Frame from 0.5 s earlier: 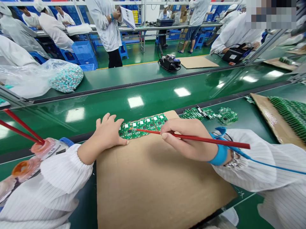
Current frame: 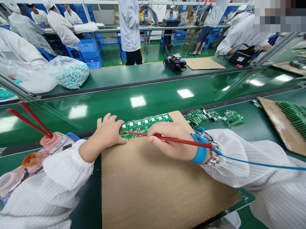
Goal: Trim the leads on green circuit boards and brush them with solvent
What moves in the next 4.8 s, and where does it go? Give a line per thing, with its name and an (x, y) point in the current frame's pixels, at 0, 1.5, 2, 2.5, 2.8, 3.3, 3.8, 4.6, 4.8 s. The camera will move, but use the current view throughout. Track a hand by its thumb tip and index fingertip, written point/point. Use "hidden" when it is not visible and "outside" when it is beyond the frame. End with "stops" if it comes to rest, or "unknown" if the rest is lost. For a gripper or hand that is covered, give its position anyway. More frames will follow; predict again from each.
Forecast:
red-handled brush: (167, 139) (160, 123) (161, 143) (172, 127) (156, 125) (154, 129) (159, 144) (154, 145) (173, 143)
left hand: (127, 140)/(122, 123) (120, 142)/(116, 125) (119, 140)/(115, 123) (117, 143)/(112, 124) (111, 147)/(110, 129) (118, 146)/(110, 130) (117, 146)/(110, 129) (117, 147)/(110, 129) (114, 150)/(104, 131)
right hand: (152, 135)/(152, 142) (142, 118)/(149, 132) (138, 136)/(149, 146) (144, 121)/(153, 138) (136, 121)/(145, 137) (133, 125)/(143, 138) (135, 140)/(147, 150) (132, 140)/(140, 148) (144, 137)/(153, 152)

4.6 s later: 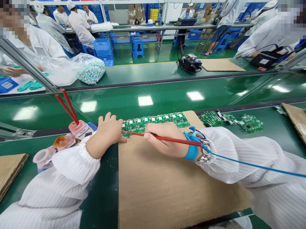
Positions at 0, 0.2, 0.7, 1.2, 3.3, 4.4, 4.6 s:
red-handled brush: (164, 138) (183, 136) (30, 182) outside hidden hidden hidden
cardboard sheet with one row of circuit boards: (173, 170) (173, 170) (173, 170) (173, 170) (214, 170) (252, 179) (250, 175)
left hand: (127, 139)/(122, 124) (125, 142)/(117, 125) (92, 228)/(95, 204) outside/(81, 214) (209, 201)/(192, 175) (261, 226)/(243, 196) (258, 221)/(240, 192)
right hand: (145, 132)/(151, 140) (156, 130)/(162, 143) (30, 166)/(46, 177) (23, 157)/(35, 164) outside outside outside

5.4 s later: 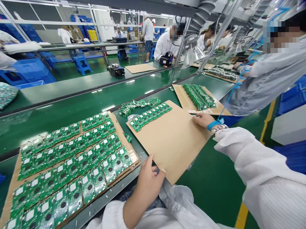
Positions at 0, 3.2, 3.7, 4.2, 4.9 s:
cardboard sheet with one row of circuit boards: (170, 135) (175, 129) stops
cardboard tray covered with circuit boards: (72, 169) (72, 169) (72, 169) (78, 172) (74, 173)
right hand: (192, 118)/(194, 117) (121, 134)/(125, 131) (117, 138)/(121, 139) unknown

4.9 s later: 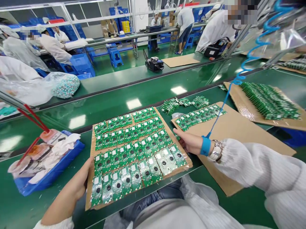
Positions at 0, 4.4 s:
cardboard tray covered with circuit boards: (134, 155) outside
left hand: (98, 156)/(105, 159) outside

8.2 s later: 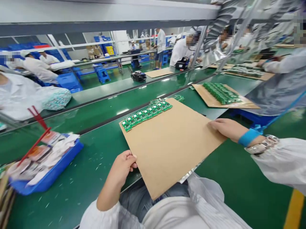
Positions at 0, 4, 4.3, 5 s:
cardboard sheet with one row of circuit boards: (167, 139) (125, 152) stops
bunch of green circuit boards: hidden (151, 107) (147, 103) (128, 140)
right hand: (208, 122)/(209, 127) (152, 113)/(148, 102) (148, 110)/(143, 96) (136, 141)/(131, 125)

